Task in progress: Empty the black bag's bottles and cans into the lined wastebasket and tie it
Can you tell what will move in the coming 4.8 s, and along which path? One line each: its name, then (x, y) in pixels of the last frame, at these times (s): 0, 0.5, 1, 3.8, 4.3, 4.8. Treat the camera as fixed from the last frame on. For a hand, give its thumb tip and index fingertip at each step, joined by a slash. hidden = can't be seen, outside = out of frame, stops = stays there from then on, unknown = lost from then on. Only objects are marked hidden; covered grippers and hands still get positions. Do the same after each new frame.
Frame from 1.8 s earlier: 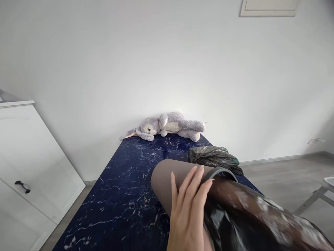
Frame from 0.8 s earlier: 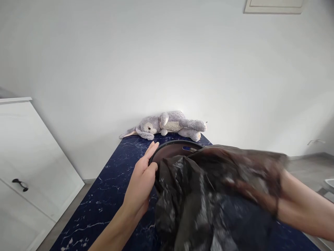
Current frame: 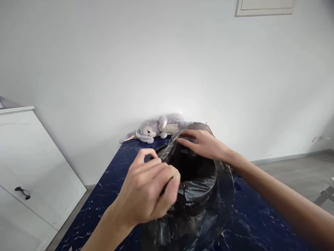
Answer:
mauve plastic wastebasket: (187, 199) (181, 199) (181, 199) (271, 198) stops
black bin liner: (190, 188) (182, 189) (183, 189) (267, 179) stops
left hand: (174, 173)/(178, 183) (150, 148)/(157, 153) (146, 159)/(148, 159) (155, 187)/(161, 185) (155, 186)/(161, 186) (156, 184)/(162, 189)
right hand: (177, 139)/(175, 140) (185, 131)/(175, 144) (204, 139)/(196, 143) (195, 228)/(187, 227) (177, 188)/(171, 189) (179, 186)/(173, 187)

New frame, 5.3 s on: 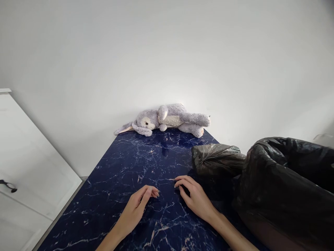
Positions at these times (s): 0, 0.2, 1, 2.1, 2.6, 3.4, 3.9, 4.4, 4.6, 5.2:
black bag of bottles and cans: (216, 160) (216, 160) (216, 160) (216, 159) (206, 163) (196, 163) (178, 165) (173, 169) (173, 169) (169, 168)
left hand: (152, 189)/(159, 195) (153, 189)/(160, 195) (153, 189)/(161, 196) (154, 190)/(161, 198) (154, 191)/(161, 199) (154, 191)/(161, 199) (154, 191)/(161, 199) (154, 192)/(161, 200) (154, 192)/(161, 200) (156, 197)/(161, 206)
right hand: (181, 187)/(175, 188) (181, 187)/(175, 189) (184, 184)/(178, 186) (202, 169)/(203, 159) (199, 174)/(196, 165) (209, 167)/(210, 157) (206, 168)/(206, 162) (204, 171)/(202, 168) (205, 169)/(201, 166) (186, 184)/(180, 179)

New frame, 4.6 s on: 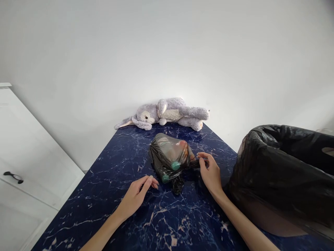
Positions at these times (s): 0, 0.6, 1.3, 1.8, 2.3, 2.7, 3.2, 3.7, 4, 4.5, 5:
black bag of bottles and cans: (171, 159) (167, 158) (167, 158) (167, 162) (167, 162) (163, 165) (160, 167) (156, 168) (150, 167) (156, 171) (165, 169)
left hand: (153, 178)/(159, 186) (154, 182)/(159, 191) (159, 193)/(164, 182) (157, 187)/(156, 178) (147, 181)/(145, 177) (148, 182)/(143, 177) (148, 182)/(143, 177) (128, 174)/(136, 174) (113, 163)/(122, 161) (126, 166)/(114, 161) (139, 159)/(138, 165)
right hand: (201, 158)/(198, 156) (183, 171)/(177, 167) (179, 176)/(174, 172) (176, 180)/(171, 174) (190, 165)/(188, 161) (185, 168)/(184, 163) (170, 192)/(166, 183) (172, 185)/(171, 185) (180, 173)/(180, 175) (174, 188)/(172, 177) (169, 193)/(178, 187)

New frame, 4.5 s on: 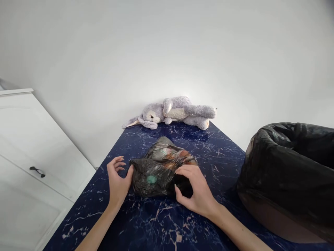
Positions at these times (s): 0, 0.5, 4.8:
black bag of bottles and cans: (161, 169) (169, 167) (151, 194)
clear bottle with teal cap: hidden (160, 173) (82, 176)
left hand: (132, 164)/(121, 158) (144, 157)/(143, 162) (74, 152)/(69, 153)
right hand: (178, 186)/(176, 174) (174, 190)/(182, 185) (183, 178)/(186, 187)

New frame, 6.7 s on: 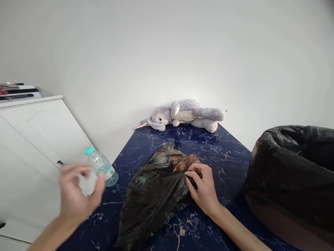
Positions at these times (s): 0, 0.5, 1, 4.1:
black bag of bottles and cans: (157, 190) (160, 183) (157, 174) (160, 196)
left hand: (104, 175)/(93, 177) (149, 191)/(152, 181) (141, 179)/(142, 183) unknown
right hand: (187, 176)/(185, 175) (189, 175)/(187, 174) (182, 179)/(182, 166) (197, 174)/(193, 159)

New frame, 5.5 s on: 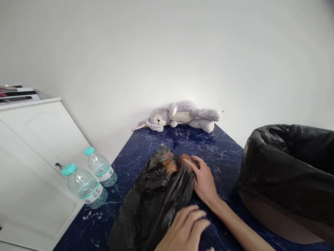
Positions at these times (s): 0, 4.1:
black bag of bottles and cans: (157, 195) (168, 193)
right hand: (193, 172)/(185, 160) (198, 159)/(195, 159)

